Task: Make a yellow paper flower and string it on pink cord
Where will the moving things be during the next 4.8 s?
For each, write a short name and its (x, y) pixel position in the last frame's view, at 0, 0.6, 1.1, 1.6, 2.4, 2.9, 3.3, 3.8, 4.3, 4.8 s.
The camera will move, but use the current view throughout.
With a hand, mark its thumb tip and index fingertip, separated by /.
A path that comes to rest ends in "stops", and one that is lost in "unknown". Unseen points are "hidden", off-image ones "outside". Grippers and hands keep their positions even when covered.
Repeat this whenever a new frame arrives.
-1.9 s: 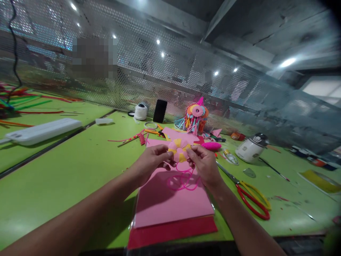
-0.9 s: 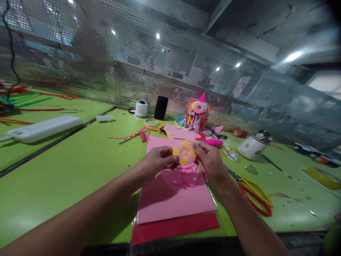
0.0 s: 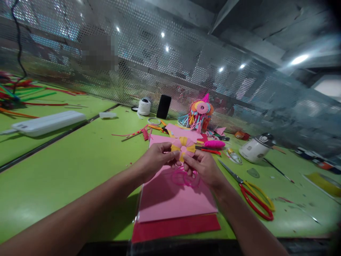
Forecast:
left hand: (184, 154)/(181, 156) (183, 154)/(181, 157) (182, 152)/(181, 155) (182, 152)/(181, 155) (180, 152)/(179, 155) (180, 153)/(180, 155) (180, 153)/(180, 155) (180, 150)/(178, 155) (179, 148)/(177, 157) (173, 140)/(177, 150)

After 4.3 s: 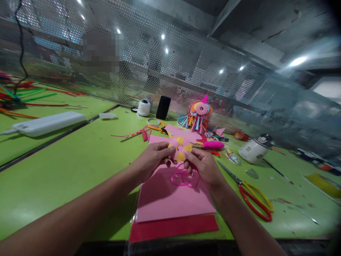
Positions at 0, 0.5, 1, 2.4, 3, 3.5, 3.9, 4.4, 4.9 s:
left hand: (178, 149)/(175, 157) (171, 141)/(176, 150) (177, 150)/(176, 156) (177, 149)/(175, 150) (178, 149)/(177, 150) (179, 149)/(177, 152) (180, 154)/(177, 153) (180, 154)/(175, 153) (179, 154)/(174, 155)
right hand: (185, 152)/(185, 161) (186, 152)/(188, 161) (191, 149)/(188, 153) (181, 158)/(184, 165) (180, 158)/(182, 164) (180, 158)/(181, 165) (185, 151)/(185, 165) (181, 156)/(181, 165) (178, 163)/(181, 168)

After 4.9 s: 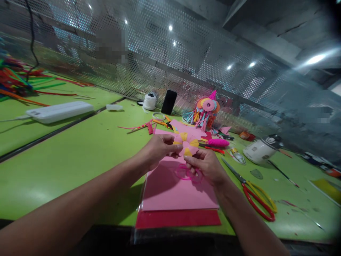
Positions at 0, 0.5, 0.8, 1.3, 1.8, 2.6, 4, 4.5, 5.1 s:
yellow and pink paper flower: (186, 144) (185, 144) (184, 142) (178, 134) (177, 132) (188, 141) (192, 142) stops
pink cord: (189, 173) (190, 173) (190, 172) (192, 170) (189, 172) (188, 176) (186, 177) stops
left hand: (186, 148)/(181, 149) (185, 147)/(179, 145) (181, 144)/(180, 141) (178, 139)/(174, 138) (177, 134)/(176, 131) (187, 143)/(180, 143) (191, 145)/(187, 144) (192, 147)/(187, 146) (191, 148)/(185, 147)
right hand: (185, 158)/(187, 163) (186, 159)/(186, 161) (187, 160)/(186, 160) (189, 155)/(180, 154) (189, 134)/(182, 130) (196, 131)/(196, 132) (198, 152)/(198, 159) (200, 154)/(197, 159) (200, 155)/(197, 158)

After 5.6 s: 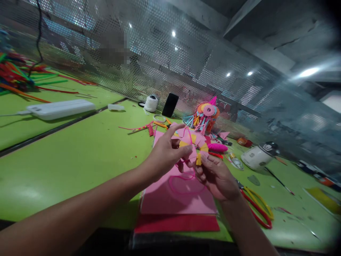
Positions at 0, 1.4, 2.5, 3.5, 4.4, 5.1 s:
yellow and pink paper flower: (193, 148) (201, 152) (214, 164) (218, 167) stops
pink cord: (186, 182) (189, 188) (193, 187) (196, 186) (197, 186) (211, 196)
left hand: (194, 147)/(188, 128) (198, 155)/(201, 157) (201, 168)/(216, 161) (202, 172)/(218, 166) stops
right hand: (201, 157)/(198, 162) (226, 157)/(219, 171) (220, 168)/(217, 161) (222, 174)/(219, 166) (219, 173)/(217, 163) (220, 173)/(218, 163)

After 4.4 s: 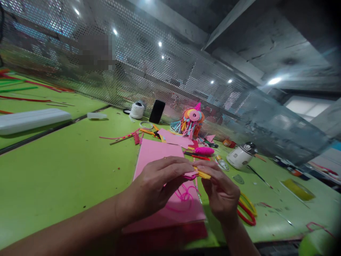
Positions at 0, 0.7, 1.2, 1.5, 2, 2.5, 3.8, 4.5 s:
yellow and pink paper flower: (197, 174) (198, 174) (198, 174) (197, 174) (190, 167) (182, 169) (172, 154) (162, 141)
pink cord: (181, 196) (194, 205) (195, 206) (194, 205) (194, 202) (194, 205) (190, 197) (171, 186)
left hand: (184, 180)/(199, 171) (184, 183)/(200, 173) (185, 183)/(203, 176) (185, 182)/(201, 173) (180, 171)/(193, 160) (181, 162)/(186, 164) (163, 142)/(167, 153) (162, 143)/(163, 144)
right hand: (203, 179)/(199, 171) (203, 180)/(199, 170) (203, 180)/(198, 169) (203, 180)/(197, 170) (197, 174)/(189, 165) (188, 167)/(182, 172) (184, 160)/(177, 153) (164, 167)/(158, 170)

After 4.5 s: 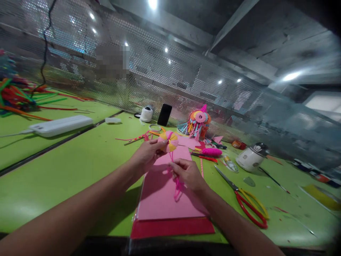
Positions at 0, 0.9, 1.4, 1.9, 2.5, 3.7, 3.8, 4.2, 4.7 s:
yellow and pink paper flower: (169, 140) (163, 140) (156, 134) (152, 128) (171, 150) (183, 166) stops
pink cord: (177, 181) (196, 154) (182, 155) (177, 152) (167, 175) (188, 173) (189, 173) (187, 174) (182, 176)
left hand: (169, 142)/(170, 143) (164, 139)/(161, 139) (157, 133)/(152, 136) (155, 129)/(155, 127) (170, 143)/(171, 147) (188, 183)/(187, 150) (188, 182)/(188, 150) (187, 181)/(188, 153) (187, 180)/(189, 154)
right hand: (171, 163)/(166, 166) (217, 142)/(213, 135) (227, 145)/(222, 145) (235, 141)/(238, 142) (182, 153)/(181, 159) (190, 149)/(187, 154) (190, 149)/(188, 154) (190, 149)/(187, 155) (190, 148)/(186, 149)

